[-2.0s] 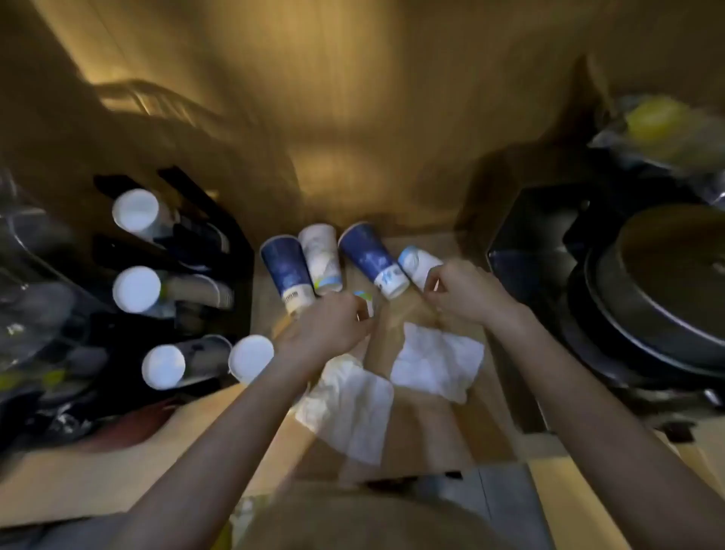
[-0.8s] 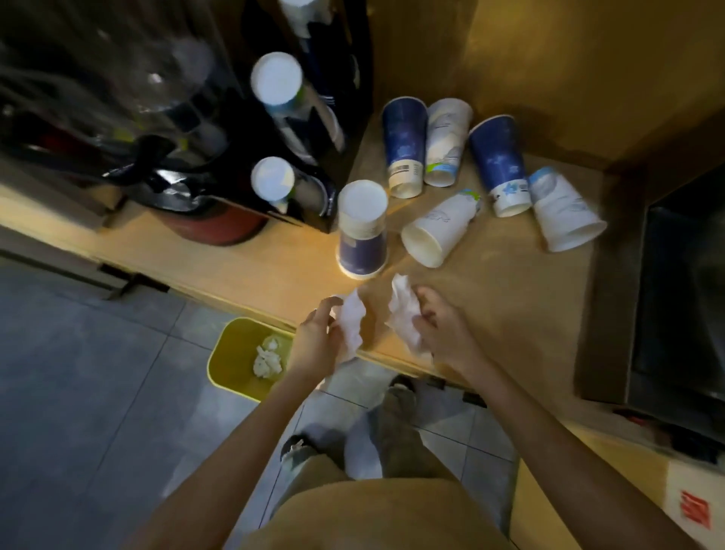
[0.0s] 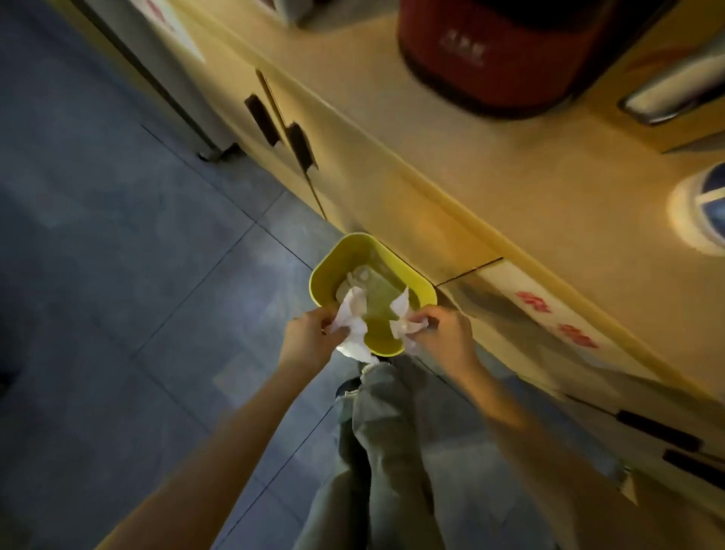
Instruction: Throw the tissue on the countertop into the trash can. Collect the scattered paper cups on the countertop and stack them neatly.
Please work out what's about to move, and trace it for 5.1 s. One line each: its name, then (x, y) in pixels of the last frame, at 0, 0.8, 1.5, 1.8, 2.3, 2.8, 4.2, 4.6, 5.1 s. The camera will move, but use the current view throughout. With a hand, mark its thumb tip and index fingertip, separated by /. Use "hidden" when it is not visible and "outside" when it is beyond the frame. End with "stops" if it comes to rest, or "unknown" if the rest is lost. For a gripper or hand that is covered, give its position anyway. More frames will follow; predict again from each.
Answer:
white tissue: (352, 323) (366, 309) hidden hidden hidden hidden hidden hidden hidden
white tissue: (404, 321) (384, 307) hidden hidden hidden hidden hidden hidden hidden
left hand: (344, 327)/(338, 325) (377, 329)/(379, 322) (450, 267)/(430, 283) outside outside outside outside outside outside
right hand: (413, 332)/(409, 326) (392, 319)/(390, 309) (499, 253)/(492, 263) outside outside outside outside outside outside

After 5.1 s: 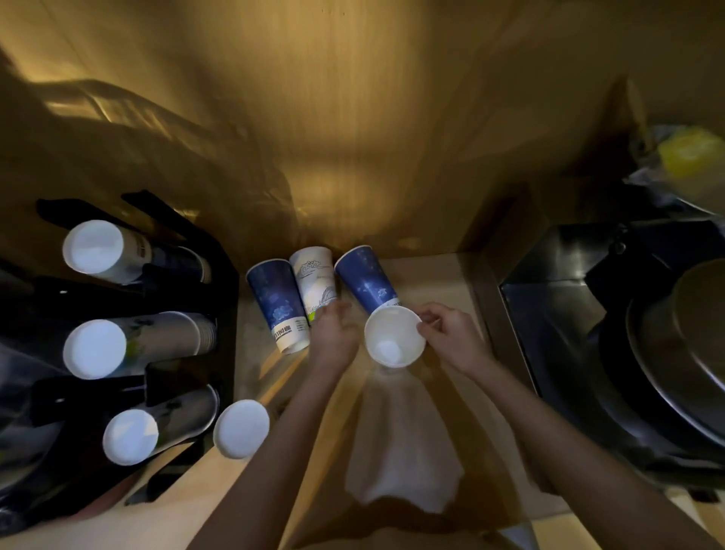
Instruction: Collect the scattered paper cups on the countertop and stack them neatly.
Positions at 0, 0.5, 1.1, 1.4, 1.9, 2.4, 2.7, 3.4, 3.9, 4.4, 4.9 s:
white printed paper cup: (393, 342) (384, 336) (385, 338) (400, 357) (392, 367) (425, 355) (464, 357) (471, 357) stops
white printed paper cup: (394, 336) (384, 331) (385, 333) (403, 350) hidden hidden hidden hidden hidden hidden hidden
white printed paper cup: (315, 279) (318, 270) (315, 258) (371, 313) (391, 338) (429, 345) (471, 348) (478, 351) stops
blue paper cup: (279, 304) (279, 304) (279, 304) (279, 304) (279, 304) (279, 304) (279, 304) (279, 304) (298, 287) (308, 292) (373, 331)
blue paper cup: (367, 279) (367, 279) (367, 279) (367, 279) (367, 279) (367, 279) (367, 279) (367, 279) (364, 290) (370, 284) (446, 239)
left hand: (348, 324)/(345, 300) (343, 292)/(299, 277) (356, 295)/(313, 274) (402, 361)/(370, 306) (412, 379)/(374, 310) (449, 379)/(409, 315) (485, 385)/(450, 316) (429, 324)/(416, 308) (318, 288)/(278, 279) (331, 290)/(298, 294) (391, 364)/(350, 314)
right hand: (421, 324)/(412, 312) (408, 316)/(400, 305) (405, 320)/(402, 311) (409, 325)/(406, 318) (415, 328)/(404, 324) (452, 332)/(444, 327) (495, 338)/(486, 331) (462, 291)/(454, 288) (355, 284)/(378, 253) (357, 281)/(381, 267) (425, 260)/(463, 222)

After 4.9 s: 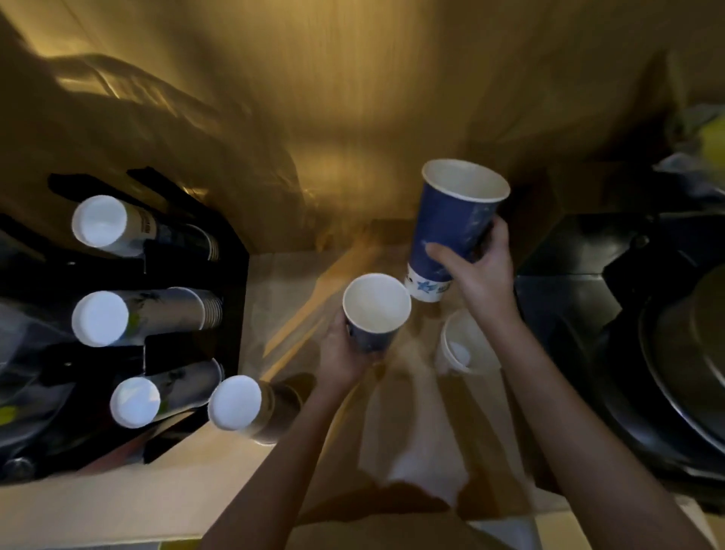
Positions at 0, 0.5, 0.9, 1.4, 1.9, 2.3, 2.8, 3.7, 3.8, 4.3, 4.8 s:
blue paper cup: (374, 318) (362, 358) (368, 367) (366, 373) (351, 390) stops
blue paper cup: (451, 227) (383, 305) (368, 335) (373, 340) (358, 359) stops
blue paper cup: (254, 408) (254, 408) (254, 408) (254, 408) (252, 413) (250, 417) (263, 355) (264, 316) (276, 322) (351, 377) (396, 430)
white printed paper cup: hidden hidden hidden hidden hidden hidden hidden (184, 223) (245, 251) (382, 320) (495, 353)
left hand: (390, 351)/(352, 300) (382, 380)/(354, 339) (378, 378)/(351, 337) (384, 384)/(354, 335) (274, 417)/(268, 391) (253, 455)/(217, 414) (258, 382)/(232, 344) (305, 294)/(182, 187) (324, 316)/(225, 203) (404, 385)/(360, 268) (448, 433)/(429, 327)
right hand: (425, 247)/(470, 209) (367, 352)/(418, 288) (354, 378)/(394, 319) (364, 366)/(396, 314) (335, 336)/(322, 314) (238, 440)/(194, 384) (270, 365)/(255, 304) (325, 296)/(312, 271) (330, 254)/(325, 223) (370, 285)/(409, 217) (495, 299)/(513, 249)

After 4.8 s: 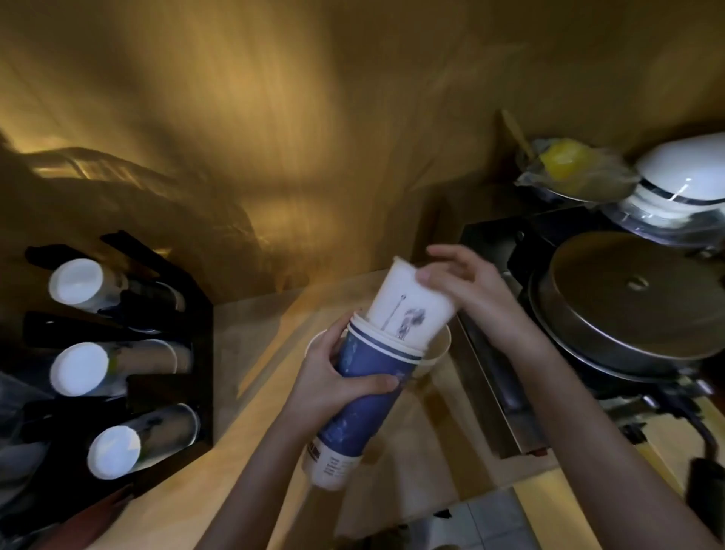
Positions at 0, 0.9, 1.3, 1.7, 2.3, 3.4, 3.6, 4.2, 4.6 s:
blue paper cup: (360, 403) (365, 397) (388, 351) (380, 420) (356, 385) (356, 418) (338, 445) (334, 306) (326, 338)
white printed paper cup: (408, 306) (420, 333) (421, 335) (423, 338) (426, 343) (426, 343) (426, 343) hidden hidden
white printed paper cup: hidden (373, 316) (399, 316) (420, 318) (467, 276) (430, 327) (425, 333) stops
blue paper cup: hidden (373, 325) (388, 334) (405, 345) (376, 331) (365, 318) (379, 310) (346, 267) (330, 314)
left hand: (397, 389)/(371, 315) (394, 358)/(356, 313) (425, 374)/(374, 298) (413, 389)/(394, 341) (395, 378)/(348, 305) (381, 371)/(370, 341) (354, 400)/(363, 378) (376, 324)/(317, 229) (362, 362)/(301, 282)
right hand: (409, 278)/(421, 248) (399, 347)/(431, 302) (382, 327)/(392, 287) (421, 293)/(425, 267) (449, 276)/(499, 220) (356, 313)/(364, 278) (383, 270)/(381, 245) (317, 304)/(341, 216) (306, 351)/(324, 272)

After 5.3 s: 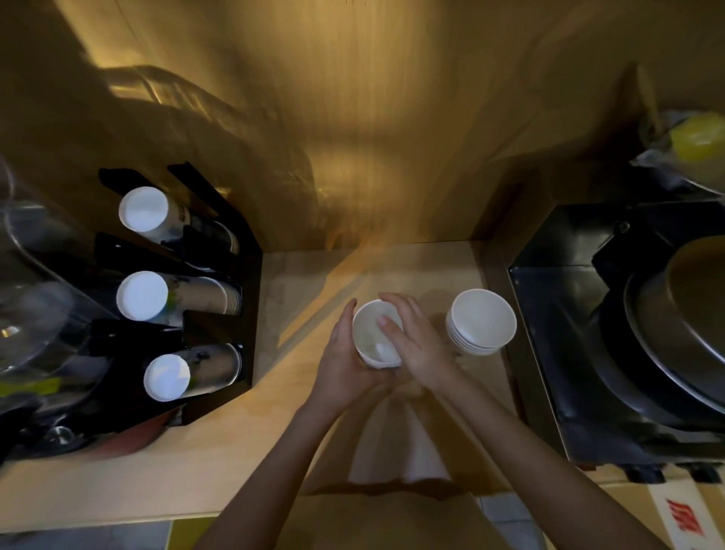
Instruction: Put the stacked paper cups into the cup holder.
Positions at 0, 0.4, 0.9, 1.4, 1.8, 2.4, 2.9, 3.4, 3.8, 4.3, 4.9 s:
white printed paper cup: (473, 337) (473, 337) (473, 337) (473, 337) (473, 337) (473, 337) (473, 337) (473, 337) (481, 337) (394, 305) (255, 265)
blue paper cup: (377, 357) (378, 341) (254, 227) outside (87, 185) (149, 202) (160, 219) stops
blue paper cup: (377, 344) (376, 331) (303, 309) hidden hidden hidden hidden hidden hidden hidden hidden
white printed paper cup: (483, 319) (483, 319) (483, 319) (483, 319) (483, 319) (483, 319) (483, 319) (483, 319) (488, 319) (385, 282) (249, 338)
blue paper cup: (376, 331) (375, 323) (306, 322) hidden hidden hidden hidden hidden hidden hidden hidden
left hand: (404, 375)/(359, 298) (395, 361)/(346, 294) (301, 369)/(279, 302) (37, 168)/outside (123, 199)/(46, 138) (162, 206)/(116, 177) (248, 227)/(247, 222) (431, 333)/(430, 259) (475, 362)/(468, 283) (400, 323)/(376, 243) (293, 363)/(222, 305)
right hand: (377, 316)/(376, 297) (410, 340)/(396, 359) (312, 267)/(268, 271) (78, 239)/(84, 143) (100, 236)/(124, 185) (145, 240)/(159, 189) (268, 221)/(284, 225) (511, 324)/(529, 304) (493, 337)/(489, 334) (456, 296)/(417, 313) (271, 306)/(236, 305)

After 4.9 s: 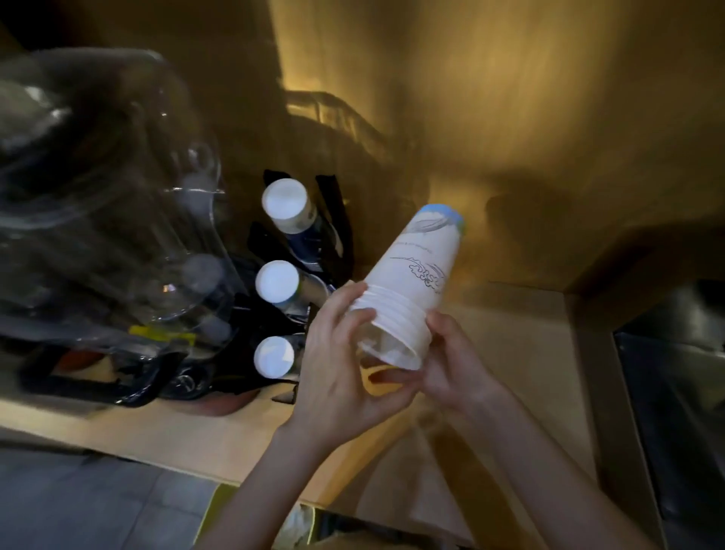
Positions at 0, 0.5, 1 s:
white printed paper cup: (410, 278) (245, 332) (244, 368)
left hand: (419, 374)/(373, 306) (266, 391)/(191, 275) (247, 405)/(223, 339)
right hand: (415, 317)/(369, 308) (257, 399)/(269, 316) (269, 389)/(277, 332)

